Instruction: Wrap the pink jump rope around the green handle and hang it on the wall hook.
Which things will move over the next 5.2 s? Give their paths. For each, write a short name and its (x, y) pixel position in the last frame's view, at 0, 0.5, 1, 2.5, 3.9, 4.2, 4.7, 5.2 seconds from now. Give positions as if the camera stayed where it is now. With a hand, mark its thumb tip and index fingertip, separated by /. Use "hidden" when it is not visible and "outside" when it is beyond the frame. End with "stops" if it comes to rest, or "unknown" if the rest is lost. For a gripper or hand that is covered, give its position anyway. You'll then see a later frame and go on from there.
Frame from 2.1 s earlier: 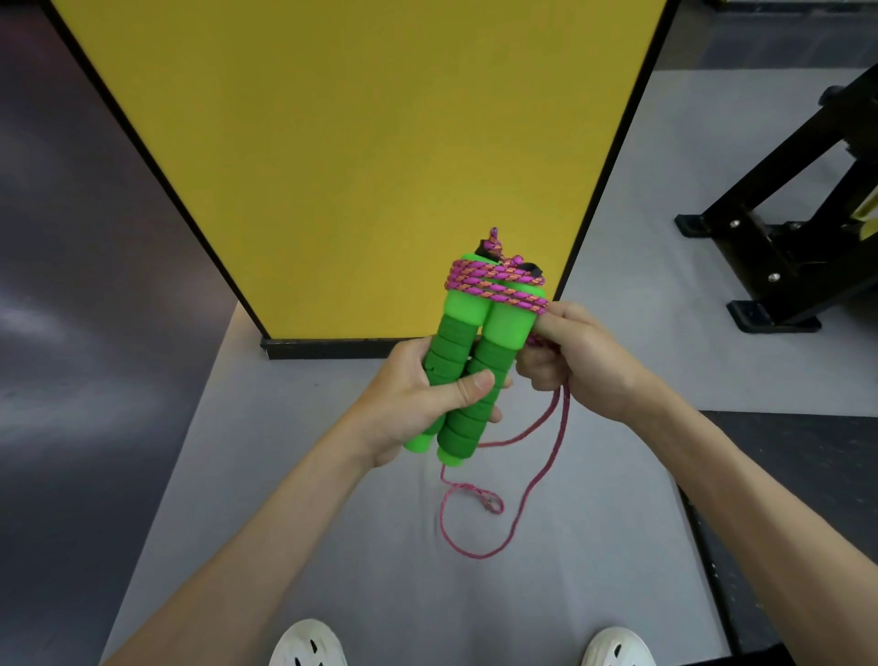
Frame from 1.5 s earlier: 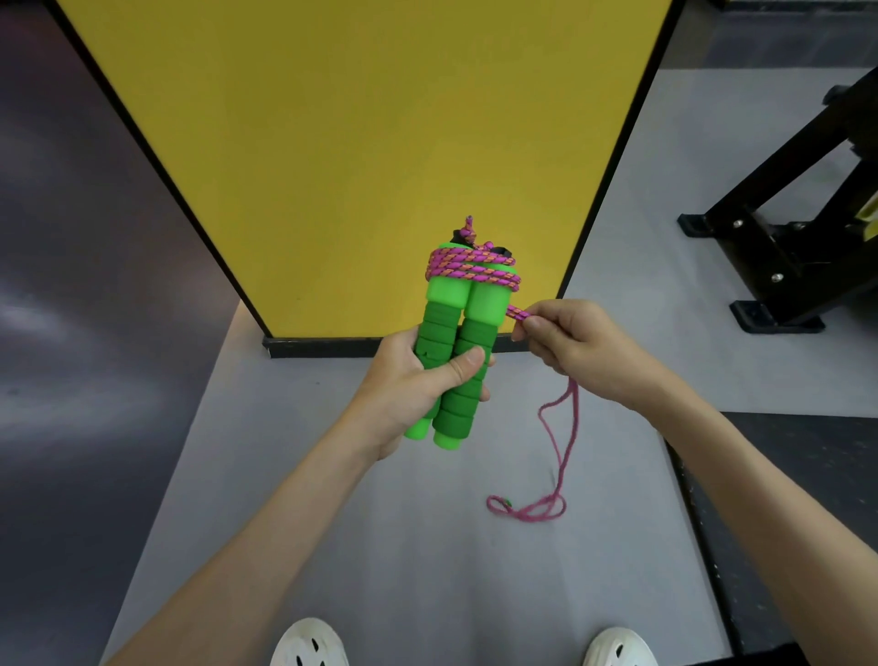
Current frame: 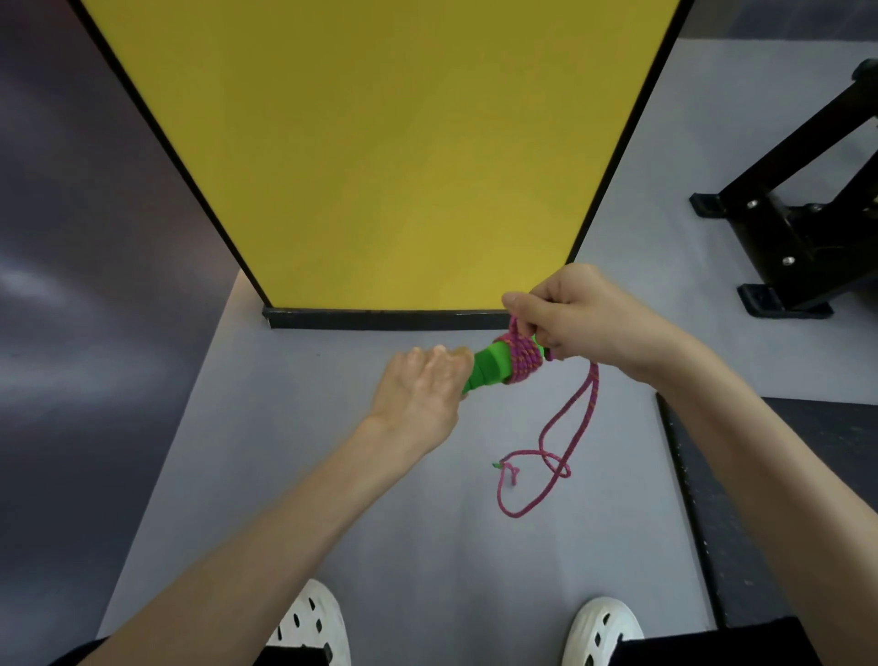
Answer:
pink jump rope with green handles: (497, 364) (531, 407) (534, 352) (447, 277) (555, 400) (547, 347) (465, 301) (466, 294)
left hand: (461, 372)/(457, 357) (480, 399)/(490, 383) (531, 391)/(520, 346) (454, 307)/(424, 256) (479, 413)/(538, 342) (545, 380)/(543, 324) (489, 319)/(484, 307) (480, 320)/(459, 323)
right hand: (502, 292)/(541, 340) (497, 352)/(559, 362) (547, 356)/(548, 358) (497, 269)/(507, 322) (519, 347)/(573, 374) (560, 348)/(571, 346) (521, 300)/(536, 340) (499, 282)/(523, 328)

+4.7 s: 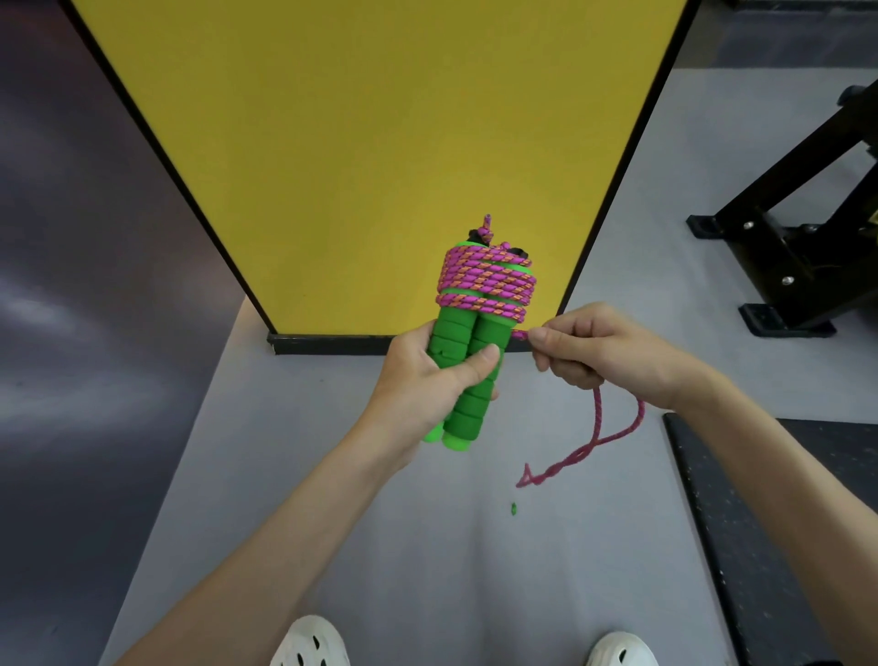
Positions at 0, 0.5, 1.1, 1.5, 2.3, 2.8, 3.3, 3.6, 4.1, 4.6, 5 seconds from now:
pink jump rope with green handles: (472, 334) (472, 326) (523, 411) (558, 446) (538, 379) (495, 332) (444, 317) (447, 310) (476, 348) (535, 428) (553, 417)
left hand: (496, 351)/(491, 339) (486, 351)/(466, 354) (505, 418)/(491, 395) (539, 455)/(526, 419) (546, 420)/(539, 347) (506, 360)/(499, 350) (467, 330)/(464, 331) (464, 328)/(454, 335) (468, 366)/(449, 356) (519, 432)/(506, 412) (551, 468)/(535, 411)
right hand: (528, 333)/(543, 372) (506, 316)/(531, 361) (487, 348)/(561, 363) (512, 388)/(557, 404) (556, 381)/(564, 368) (534, 381)/(525, 397) (527, 330)/(543, 365) (499, 316)/(518, 360) (484, 357)/(504, 392) (505, 360)/(523, 388) (516, 369)/(538, 376)

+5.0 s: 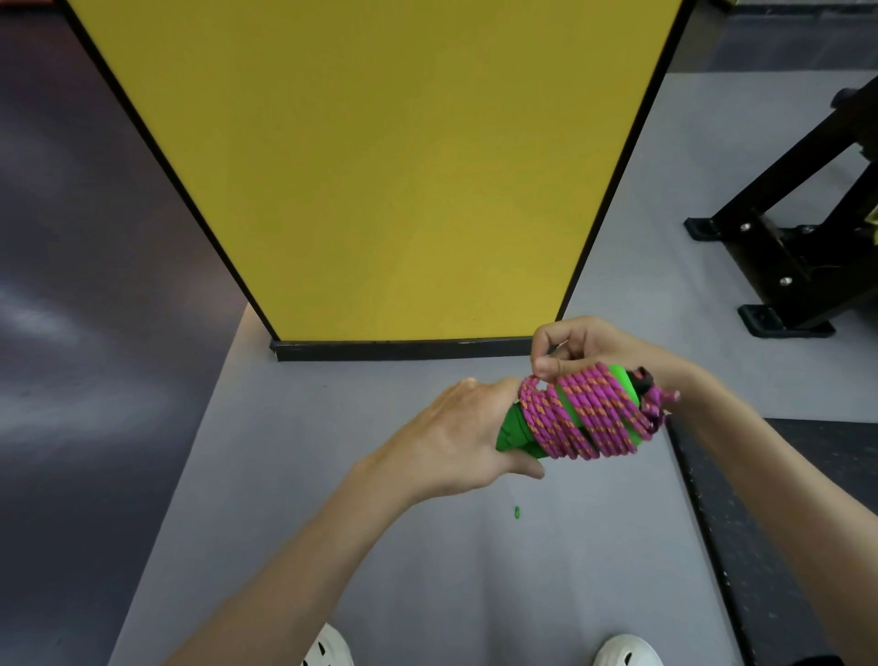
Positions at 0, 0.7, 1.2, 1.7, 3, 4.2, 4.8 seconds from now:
pink jump rope with green handles: (554, 419) (499, 339) (452, 310) (446, 307) (425, 298) (446, 301) (411, 288)
left hand: (553, 470)/(536, 414) (528, 372)/(503, 350) (477, 325)/(466, 324) (477, 316)/(457, 318) (453, 309)/(446, 302) (473, 316)/(460, 302) (439, 300)/(430, 293)
right hand: (517, 372)/(539, 379) (515, 349)/(554, 370) (499, 334)/(512, 377) (499, 329)/(500, 367) (533, 348)/(533, 356) (516, 360)/(515, 356) (515, 352)/(517, 367)

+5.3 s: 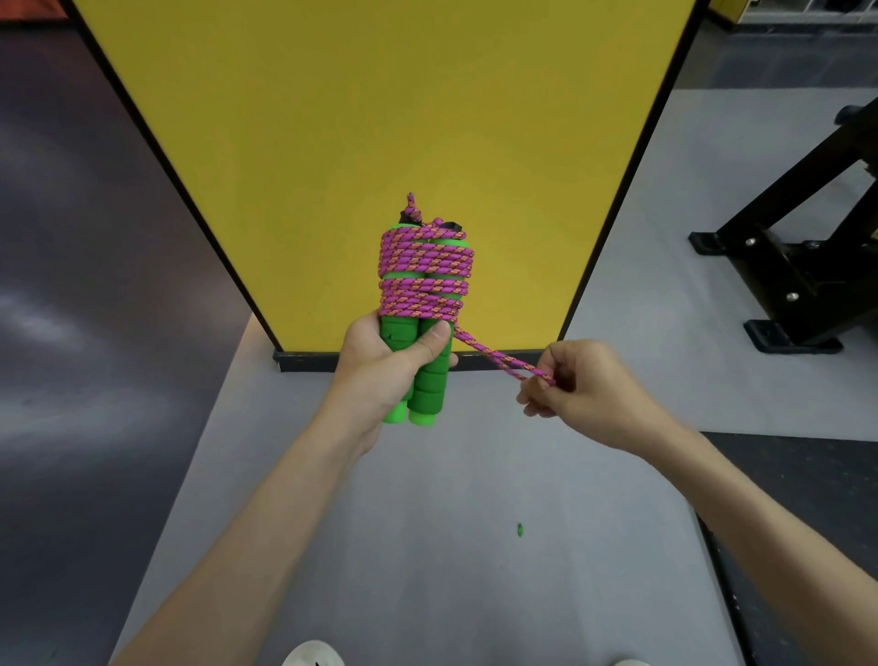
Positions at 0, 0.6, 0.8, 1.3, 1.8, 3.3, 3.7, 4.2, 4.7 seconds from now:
pink jump rope with green handles: (420, 317) (405, 314) (397, 308) (395, 312) (390, 311) (492, 343) (518, 347) (514, 357) (475, 344)
left hand: (448, 325)/(438, 324) (434, 317)/(424, 320) (427, 312)/(419, 317) (426, 314)/(418, 319) (421, 313)/(412, 318) (493, 368)/(466, 311) (545, 403)/(506, 307) (509, 343)/(514, 346) (493, 338)/(492, 344)
right hand: (537, 382)/(544, 393) (533, 375)/(521, 380) (536, 377)/(519, 368) (541, 364)/(558, 378) (548, 372)/(534, 390) (465, 391)/(481, 404) (476, 372)/(550, 382) (513, 363)/(578, 370) (510, 364)/(561, 382)

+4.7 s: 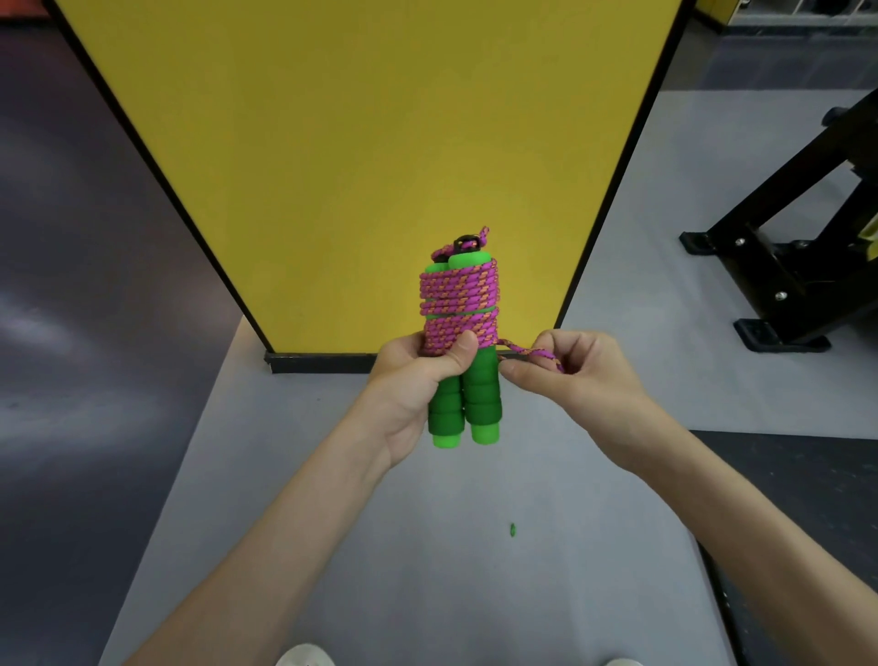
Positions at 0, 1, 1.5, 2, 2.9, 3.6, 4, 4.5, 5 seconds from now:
pink jump rope with green handles: (462, 345) (406, 308) (420, 307) (415, 324) (488, 355) (489, 364) (485, 357) (496, 353) (491, 360)
left hand: (480, 339)/(480, 345) (410, 289)/(419, 300) (453, 296)/(412, 295) (446, 313)/(398, 306) (525, 356)/(486, 321) (535, 403)/(487, 343) (522, 390)/(482, 341) (533, 398)/(485, 338) (529, 396)/(489, 358)
right hand: (497, 364)/(548, 382) (462, 385)/(468, 399) (500, 359)/(486, 357) (455, 386)/(436, 378) (534, 340)/(522, 331) (512, 355)/(514, 323) (491, 384)/(508, 383) (514, 356)/(523, 369) (511, 363)/(518, 372)

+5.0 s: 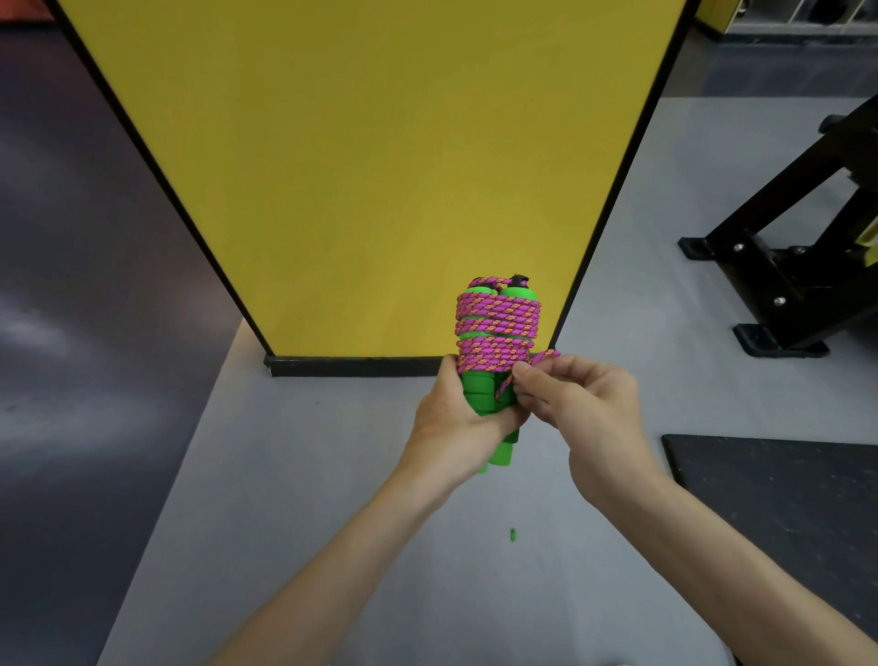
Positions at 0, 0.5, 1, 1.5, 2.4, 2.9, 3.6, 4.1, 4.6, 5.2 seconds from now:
pink jump rope with green handles: (494, 365) (505, 367) (520, 360) (538, 378) (545, 378) (535, 377) (512, 363) (525, 359) (533, 344) (564, 172)
left hand: (532, 401)/(492, 363) (540, 407)/(499, 393) (551, 406)/(529, 371) (572, 432)/(556, 389) (581, 438)/(564, 390) (578, 431)/(551, 387) (555, 409)/(524, 368) (571, 399)/(537, 351) (531, 331)/(530, 309) (564, 132)/(561, 122)
right hand: (515, 368)/(521, 378) (533, 350)/(537, 353) (564, 322)/(550, 326) (555, 348)/(552, 338) (558, 344)/(568, 352) (560, 338)/(560, 347) (553, 311)/(543, 338) (548, 333)/(540, 310) (559, 322)/(545, 296) (585, 152)/(580, 126)

